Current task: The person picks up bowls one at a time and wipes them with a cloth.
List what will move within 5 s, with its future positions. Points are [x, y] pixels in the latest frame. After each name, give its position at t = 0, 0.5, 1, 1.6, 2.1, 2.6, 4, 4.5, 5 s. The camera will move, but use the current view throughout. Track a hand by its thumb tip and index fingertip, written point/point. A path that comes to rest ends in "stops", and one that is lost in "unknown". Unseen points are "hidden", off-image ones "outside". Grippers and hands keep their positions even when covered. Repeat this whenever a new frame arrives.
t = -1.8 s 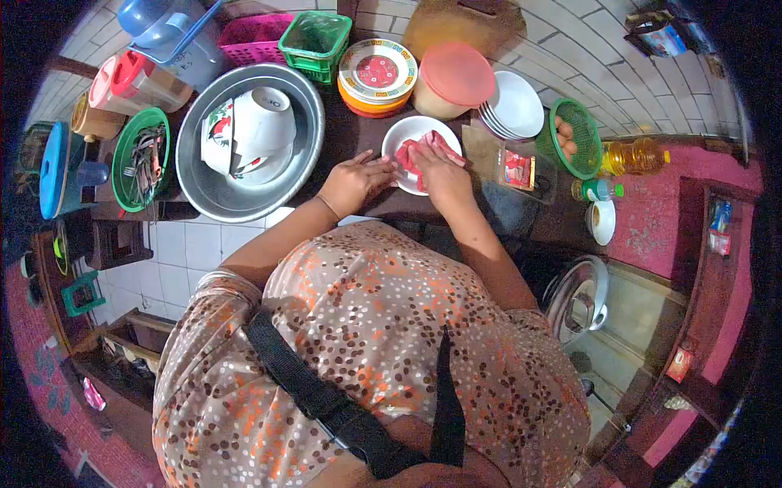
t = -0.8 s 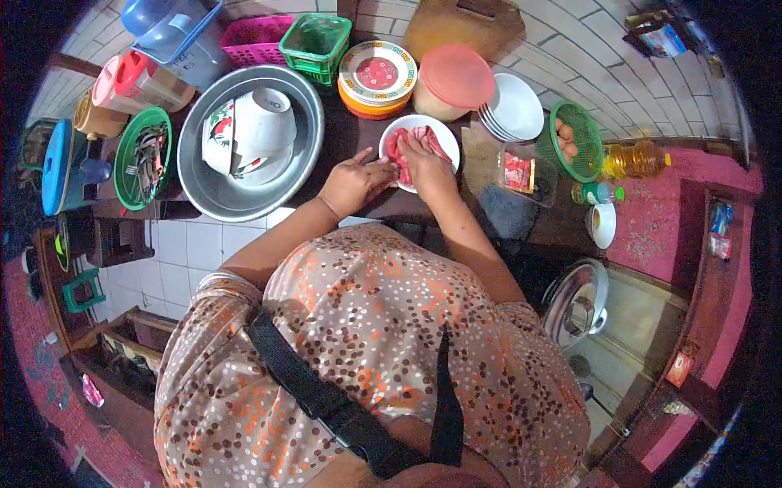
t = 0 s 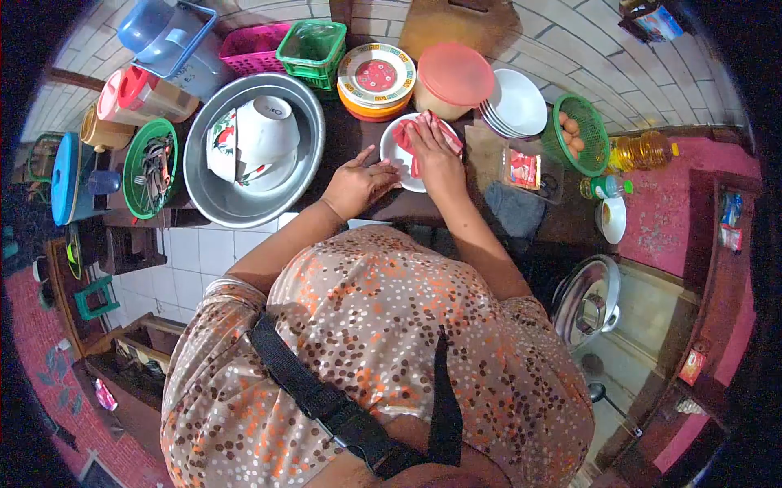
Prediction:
white bowl with floral pattern: [419, 152] [420, 150] [421, 150] [421, 150] [422, 151] [422, 151] [424, 153] [452, 148] [467, 131]
red and white checked cloth: [422, 138] [406, 137] [423, 153] [420, 157] [428, 150] [446, 163] [451, 162] [484, 139] [514, 140]
left hand: [391, 189]/[398, 178] [392, 188]/[397, 179] [390, 187]/[400, 176] [390, 187]/[396, 175] [390, 186]/[397, 176] [391, 186]/[395, 176] [404, 194]/[424, 183] [433, 135]/[432, 131] [419, 82]/[436, 82]
right hand: [421, 152]/[411, 125] [407, 155]/[389, 133] [412, 175]/[403, 152] [413, 175]/[406, 152] [422, 165]/[413, 144] [440, 179]/[428, 158] [451, 178]/[447, 155] [497, 149]/[506, 126] [520, 151]/[530, 114]

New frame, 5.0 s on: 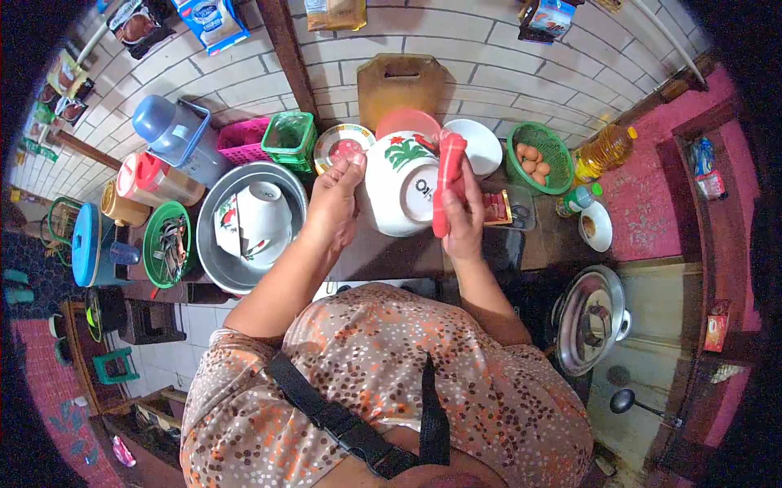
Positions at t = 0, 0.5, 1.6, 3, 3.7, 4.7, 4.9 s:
white bowl with floral pattern: [406, 184] [400, 194] [378, 197] [380, 202] [377, 208] [391, 200] [390, 202]
red and white checked cloth: [447, 181] [437, 186] [415, 196] [404, 194] [391, 202] [411, 208] [412, 204]
left hand: [360, 155]/[375, 151] [414, 232]/[401, 164] [361, 177]/[356, 165] [362, 171]/[377, 178] [361, 166]/[376, 175] [370, 160]/[376, 149] [394, 166]/[388, 136]
right hand: [451, 188]/[458, 155] [436, 187]/[441, 156] [410, 222]/[405, 183] [408, 162]/[397, 148] [390, 182]/[398, 153] [415, 195]/[427, 153] [407, 200]/[428, 154]

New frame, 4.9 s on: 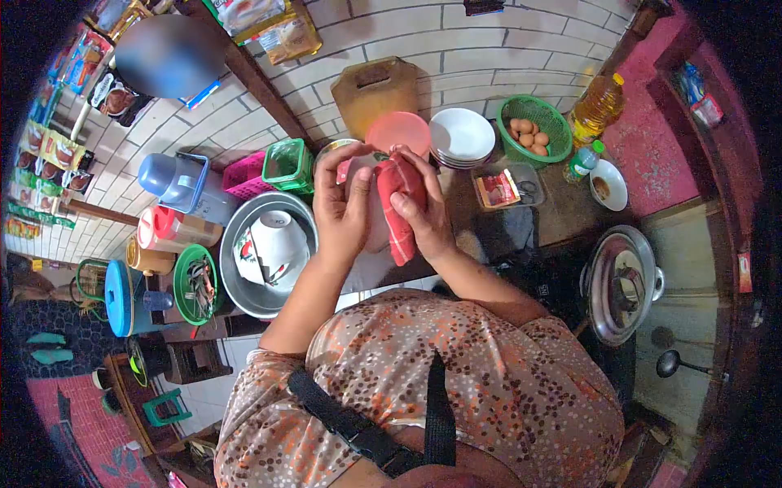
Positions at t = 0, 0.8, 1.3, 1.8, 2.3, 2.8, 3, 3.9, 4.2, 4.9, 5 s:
white bowl with floral pattern: [373, 205] [400, 188] [410, 185] [417, 178] [401, 177] [391, 174] [387, 171] [367, 159] [365, 164] [344, 160] [346, 160]
red and white checked cloth: [398, 203] [420, 202] [441, 210] [461, 198] [443, 187] [417, 178] [407, 176] [393, 167] [398, 177] [367, 169] [374, 176]
left hand: [369, 171]/[356, 145] [392, 172]/[384, 132] [413, 201]/[394, 137] [429, 236]/[424, 174] [423, 220]/[412, 167] [396, 222]/[383, 169] [391, 213]/[376, 159] [340, 156]/[342, 115] [319, 145]/[332, 109] [312, 143]/[324, 106] [320, 148]/[330, 104]
right hand: [390, 200]/[404, 152] [409, 212]/[429, 150] [419, 240]/[447, 167] [436, 241]/[470, 166] [445, 223]/[448, 143] [407, 182]/[407, 127] [396, 206]/[407, 141] [371, 221]/[373, 165] [374, 238]/[385, 181] [360, 230]/[340, 194] [372, 243]/[351, 207]

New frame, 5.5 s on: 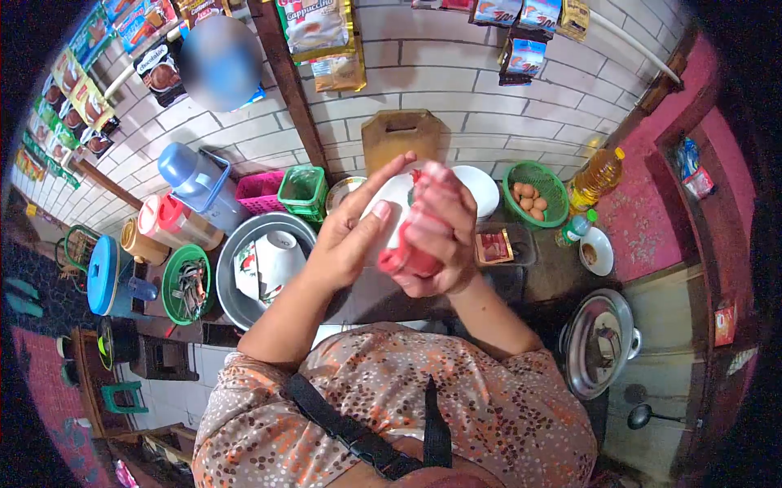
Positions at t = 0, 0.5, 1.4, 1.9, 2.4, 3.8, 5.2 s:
white bowl with floral pattern: [391, 213] [391, 211] [384, 212] [388, 237] [395, 276] [393, 251] [382, 304]
red and white checked cloth: [419, 232] [418, 224] [416, 225] [438, 233] [432, 262] [433, 218] [405, 284]
left hand: [388, 203]/[405, 159] [380, 201]/[389, 152] [350, 177]/[359, 146] [357, 208]/[374, 167] [389, 244]/[403, 220] [391, 242]/[408, 207] [366, 278]/[376, 257]
right hand: [401, 277]/[402, 231] [402, 238]/[443, 173] [393, 254]/[412, 200] [436, 250]/[430, 183] [415, 269]/[418, 224] [434, 229]/[476, 148] [404, 279]/[393, 267]

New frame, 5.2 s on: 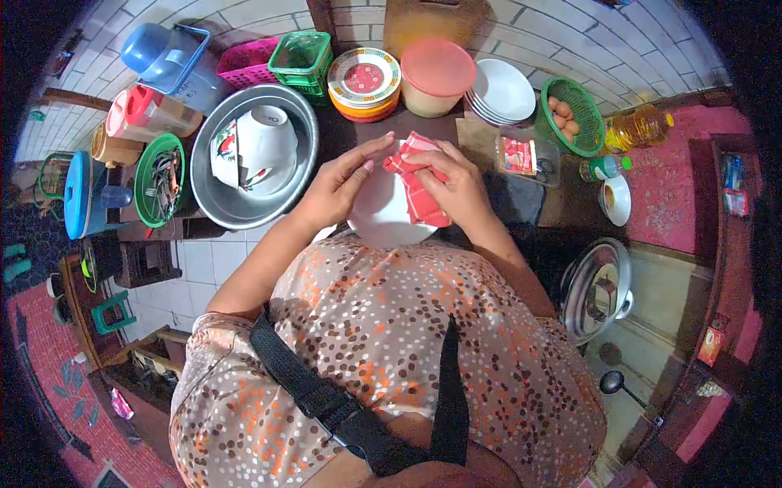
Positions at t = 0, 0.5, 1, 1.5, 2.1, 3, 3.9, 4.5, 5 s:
white bowl with floral pattern: [389, 201] [399, 195] [392, 197] [404, 187] [391, 176] [400, 160] [445, 133] [505, 96] [510, 89]
red and white checked cloth: [420, 179] [424, 175] [422, 183] [433, 161] [423, 166] [433, 148] [477, 129] [528, 114] [530, 101]
left hand: [373, 166]/[389, 141] [386, 151]/[398, 133] [366, 170]/[385, 144] [371, 147]/[403, 129] [359, 158]/[381, 130] [367, 143]/[387, 130] [418, 99]/[436, 84] [478, 92]/[472, 59] [486, 91]/[476, 57]
right hand: [420, 173]/[409, 157] [408, 158]/[411, 151] [408, 173]/[415, 164] [413, 156]/[412, 144] [411, 151]/[413, 141] [418, 137]/[415, 130] [468, 109]/[467, 102] [535, 99]/[535, 91] [533, 87]/[535, 80]

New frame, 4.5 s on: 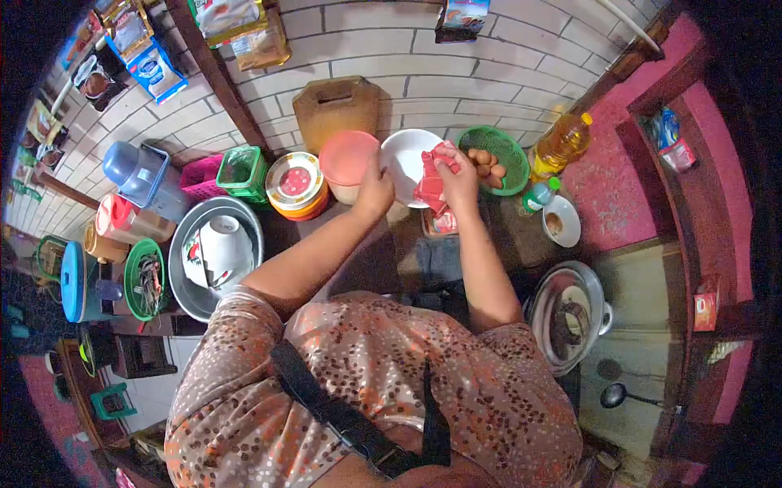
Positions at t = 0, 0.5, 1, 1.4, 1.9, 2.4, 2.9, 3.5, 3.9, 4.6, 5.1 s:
white bowl with floral pattern: [413, 167] [423, 157] [420, 156] [418, 155] [417, 156] [418, 157] [411, 154] [403, 149] stops
red and white checked cloth: [434, 177] [440, 163] [436, 160] [433, 160] [435, 157] [435, 158] [428, 156] [422, 167] [411, 183] stops
left hand: [387, 171]/[376, 143] [398, 167]/[384, 138] [397, 165]/[382, 136] [401, 166]/[383, 136] [412, 168]/[387, 143] [418, 165]/[396, 143] [422, 181]/[405, 155] [396, 199]/[396, 177] [351, 183]/[333, 156] [357, 182]/[351, 155] [364, 184]/[352, 156]
right hand: [436, 161]/[436, 153] [440, 149]/[441, 141] [437, 146]/[438, 136] [436, 146]/[440, 139] [437, 149]/[439, 141] [438, 151]/[435, 141] [435, 154]/[425, 141] [424, 154]/[428, 143] [392, 151]/[408, 152] [370, 172]/[373, 145] [374, 172]/[375, 150]

